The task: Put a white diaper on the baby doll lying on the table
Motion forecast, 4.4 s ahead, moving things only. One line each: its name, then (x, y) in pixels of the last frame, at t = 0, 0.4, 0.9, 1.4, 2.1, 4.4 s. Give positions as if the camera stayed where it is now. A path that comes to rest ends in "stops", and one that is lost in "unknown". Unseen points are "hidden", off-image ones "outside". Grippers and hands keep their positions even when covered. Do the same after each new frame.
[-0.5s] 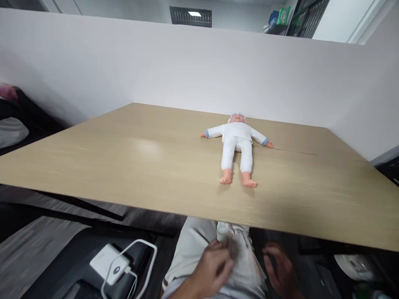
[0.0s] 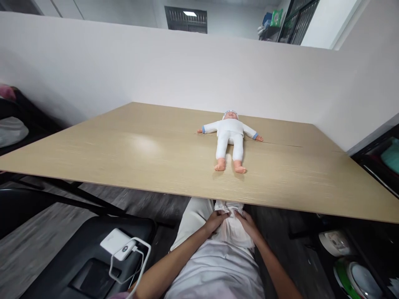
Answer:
baby doll in white outfit: (230, 133) (230, 133) (230, 133) (230, 133) (230, 133) (225, 126)
white diaper with orange print: (231, 224) (238, 256) (226, 221) (226, 224) (222, 199) (227, 145)

